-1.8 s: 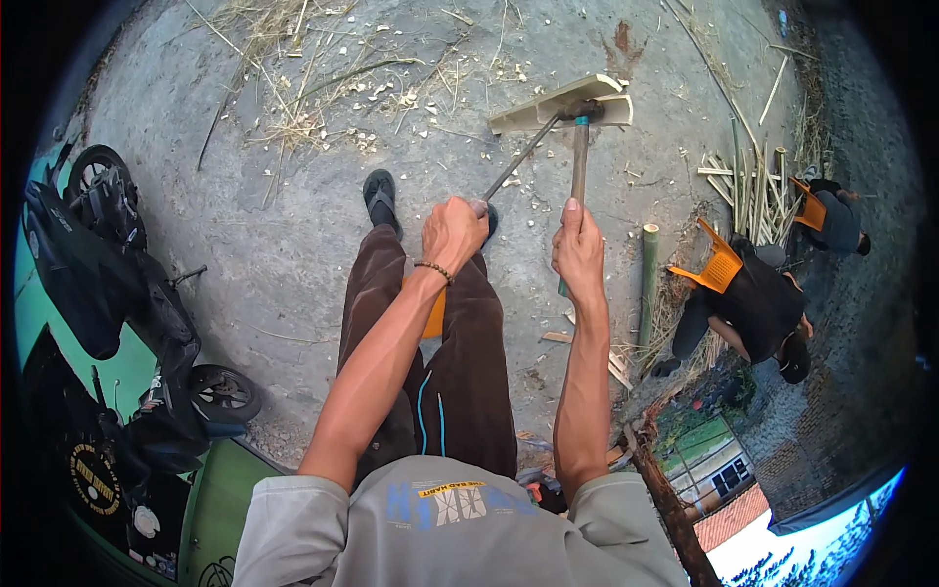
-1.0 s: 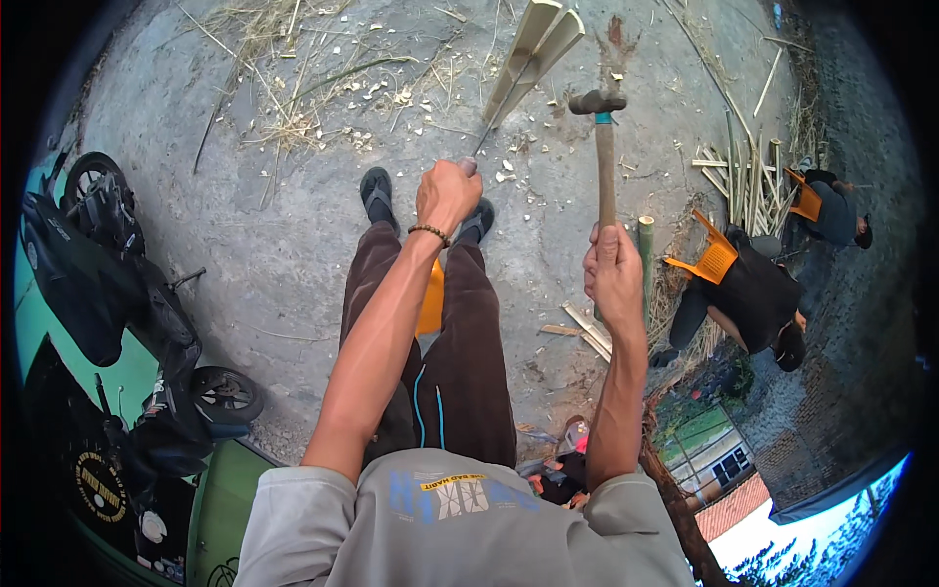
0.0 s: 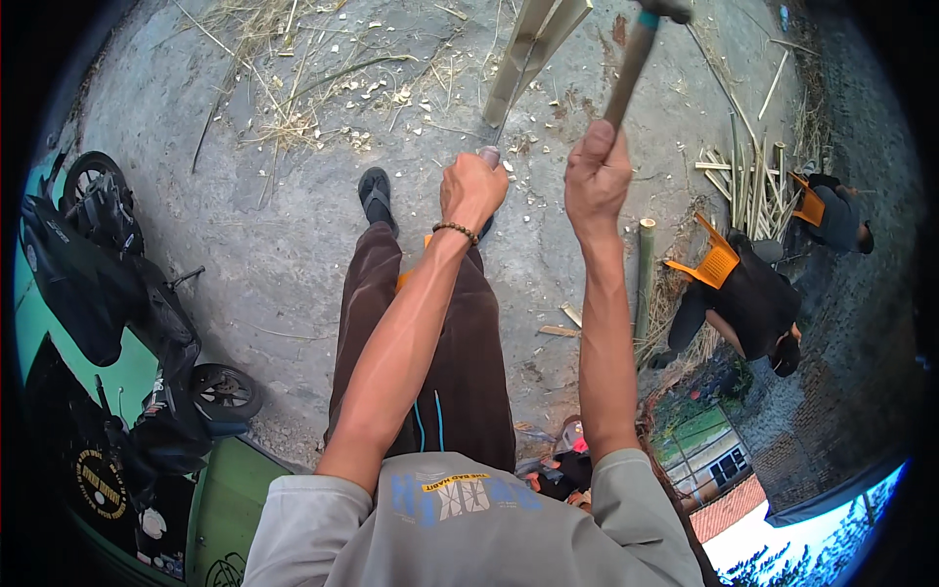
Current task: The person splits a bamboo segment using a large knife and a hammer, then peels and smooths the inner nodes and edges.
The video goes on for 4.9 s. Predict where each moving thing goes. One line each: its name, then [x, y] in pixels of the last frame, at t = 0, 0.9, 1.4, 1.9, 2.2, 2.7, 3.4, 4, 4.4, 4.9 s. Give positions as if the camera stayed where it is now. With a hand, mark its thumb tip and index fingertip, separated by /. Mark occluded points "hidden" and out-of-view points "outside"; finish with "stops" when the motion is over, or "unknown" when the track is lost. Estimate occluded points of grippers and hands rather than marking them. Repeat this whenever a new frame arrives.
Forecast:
wooden-handled hammer: [631, 73] [715, 113] [727, 145] [749, 208] [557, 167] [739, 233] [593, 176] [592, 123] [555, 138] [566, 142]
large knife: [505, 117] [514, 132] [510, 141] [517, 151] [508, 166] [437, 161] [440, 138] [444, 142] [447, 139] [455, 156]
partly split bamboo segment: [528, 53] [540, 77] [538, 87] [550, 95] [562, 100] [474, 135] [482, 105] [482, 121] [494, 106] [505, 145]
left hand: [497, 165]/[481, 173] [495, 186]/[481, 195] [489, 195]/[476, 205] [495, 209]/[480, 215] [480, 220]/[469, 226] [389, 220]/[374, 225] [379, 190]/[361, 194] [376, 191]/[358, 196] [385, 184]/[365, 188] [388, 191]/[369, 192]
right hand: [597, 125]/[586, 138] [667, 147]/[632, 160] [664, 174]/[626, 198] [685, 215]/[645, 218] [557, 191]/[550, 217] [676, 304]/[669, 261] [587, 212]/[582, 219] [581, 179]/[582, 184] [561, 181]/[568, 189] [572, 176]/[574, 189]

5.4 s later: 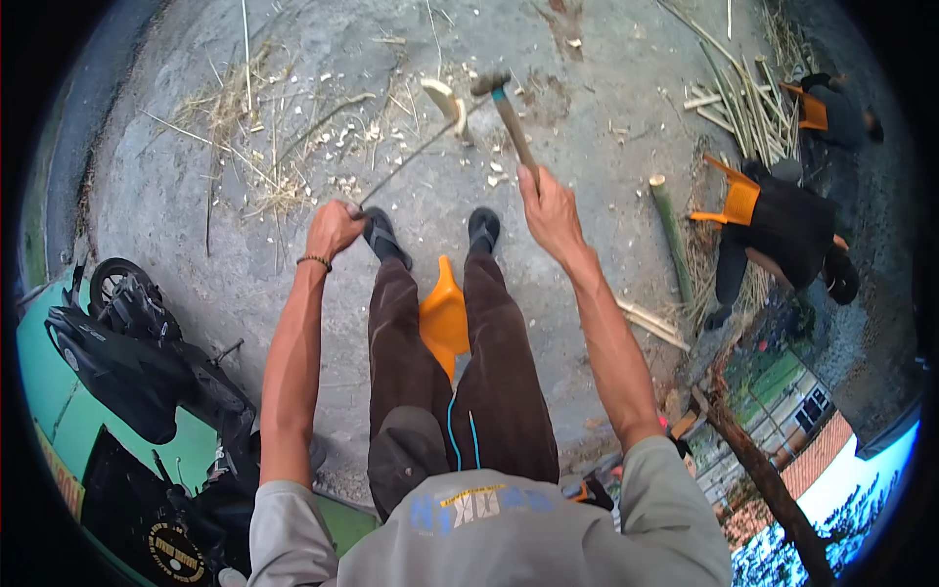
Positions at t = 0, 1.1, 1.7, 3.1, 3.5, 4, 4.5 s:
wooden-handled hammer: [516, 135] [541, 138] [557, 92] [568, 77] [533, 83] [516, 116] [558, 146]
large knife: [414, 154] [423, 159] [419, 140] [407, 134] [416, 135] [409, 136] [422, 119]
partly split bamboo segment: [450, 109] [483, 117] [453, 98] [444, 87] [455, 93] [450, 87] [481, 83]
left hand: [360, 215]/[344, 221] [370, 207]/[356, 211] [359, 192]/[340, 200] [351, 181]/[333, 191] [356, 182]/[337, 189] [356, 182]/[336, 188] [364, 155]/[345, 160]
right hand: [525, 180]/[533, 190] [546, 177]/[550, 191] [562, 133]/[562, 147] [565, 113]/[545, 129] [547, 117]/[536, 141] [528, 146]/[523, 176] [566, 174]/[550, 201]

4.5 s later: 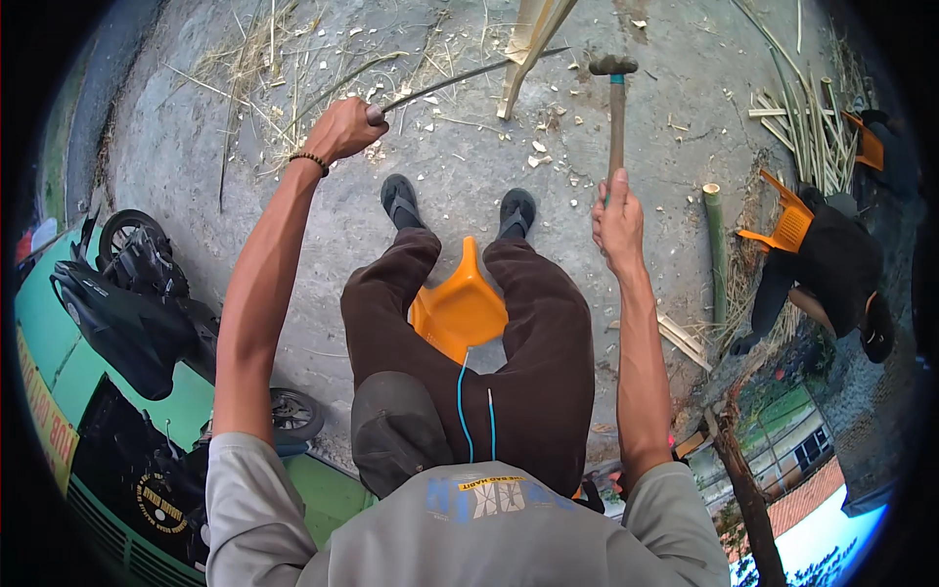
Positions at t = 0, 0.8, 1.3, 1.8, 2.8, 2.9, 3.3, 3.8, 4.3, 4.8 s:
wooden-handled hammer: [616, 132] [610, 67] [564, 121] [550, 97] [580, 105] [555, 108] [536, 104] [539, 93] [526, 133] [535, 87]
large knife: [452, 81] [451, 22] [425, 42] [430, 29] [440, 35] [443, 32] [431, 37] [433, 47] [421, 38] [431, 40]
partly split bamboo segment: [528, 44] [522, 25] [505, 16] [507, 5] [510, 43] [510, 41] [498, 48] [502, 20] [481, 7] [495, 41]
left hand: [378, 118]/[356, 122] [347, 56]/[332, 51] [351, 75]/[335, 71] [360, 69]/[346, 65] [357, 65]/[340, 64] [371, 60]/[353, 56] [360, 67]/[341, 64] [363, 71]/[344, 70] [354, 72]/[335, 71] [363, 74]/[342, 72]
right hand: [622, 169]/[598, 198] [610, 111]/[606, 92] [579, 156]/[588, 118] [551, 133]/[573, 97] [565, 143]/[600, 111] [559, 139]/[577, 108] [544, 132]/[560, 104] [539, 125]/[559, 91] [539, 153]/[545, 125] [535, 121]/[548, 91]

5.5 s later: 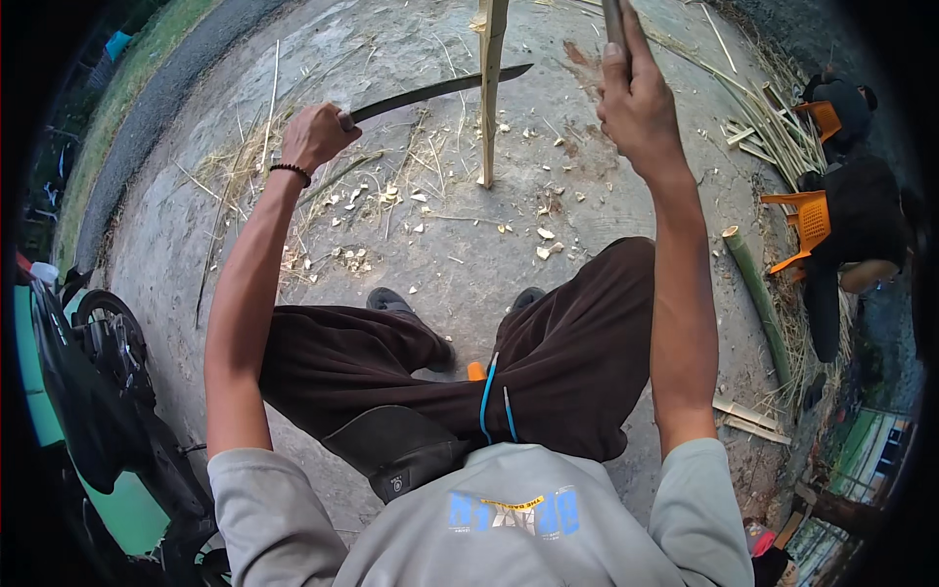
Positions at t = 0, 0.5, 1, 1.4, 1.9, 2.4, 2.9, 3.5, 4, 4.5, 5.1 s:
wooden-handled hammer: [613, 26] [612, 45] [674, 76] [638, 148] [574, 183] [659, 45] [612, 26] [614, 47] [551, 112] [578, 79] [549, 117]
large knife: [428, 91] [430, 86] [465, 96] [448, 116] [485, 145] [506, 142] [507, 136] [518, 131] [511, 135] [516, 132] [515, 144]
partly split bamboo segment: [490, 81] [490, 91] [525, 57] [433, 44] [502, 24] [536, 37] [526, 44] [542, 45] [534, 40] [540, 41] [568, 34]
left hand: [357, 123]/[335, 129] [356, 121]/[337, 122] [398, 126]/[377, 135] [466, 167]/[451, 163] [498, 180]/[477, 182] [507, 191]/[496, 199] [503, 188]/[494, 196] [512, 186]/[505, 188] [510, 186]/[504, 191] [507, 187]/[502, 184] [509, 200]/[503, 198]
right hand: [608, 51]/[624, 10] [607, 62]/[621, 19] [659, 108]/[650, 97] [617, 184]/[616, 179] [567, 211]/[563, 211] [624, 106]/[632, 99] [597, 99]/[611, 99] [603, 99]/[612, 107] [563, 142]/[577, 145] [574, 119]/[587, 131] [555, 136]/[567, 145]

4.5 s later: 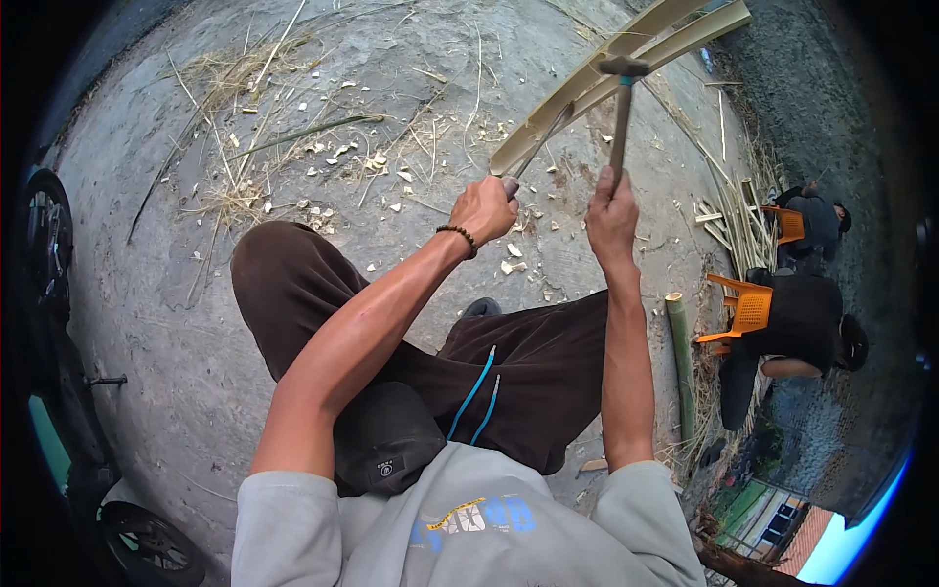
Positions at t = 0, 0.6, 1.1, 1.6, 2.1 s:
wooden-handled hammer: [621, 132] [570, 149] [575, 141] [571, 160] [552, 143]
large knife: [534, 151] [528, 161] [520, 151] [517, 153] [497, 136]
partly split bamboo segment: [594, 81] [621, 86] [589, 70] [582, 65] [572, 47]
left hand: [508, 200]/[501, 194] [504, 211]/[497, 207] [500, 209]/[489, 204] [496, 191]/[490, 186] [469, 176]/[451, 183]
right hand: [604, 166]/[606, 177] [571, 170]/[574, 180] [580, 174]/[579, 186] [574, 176]/[576, 193] [550, 173]/[549, 189]

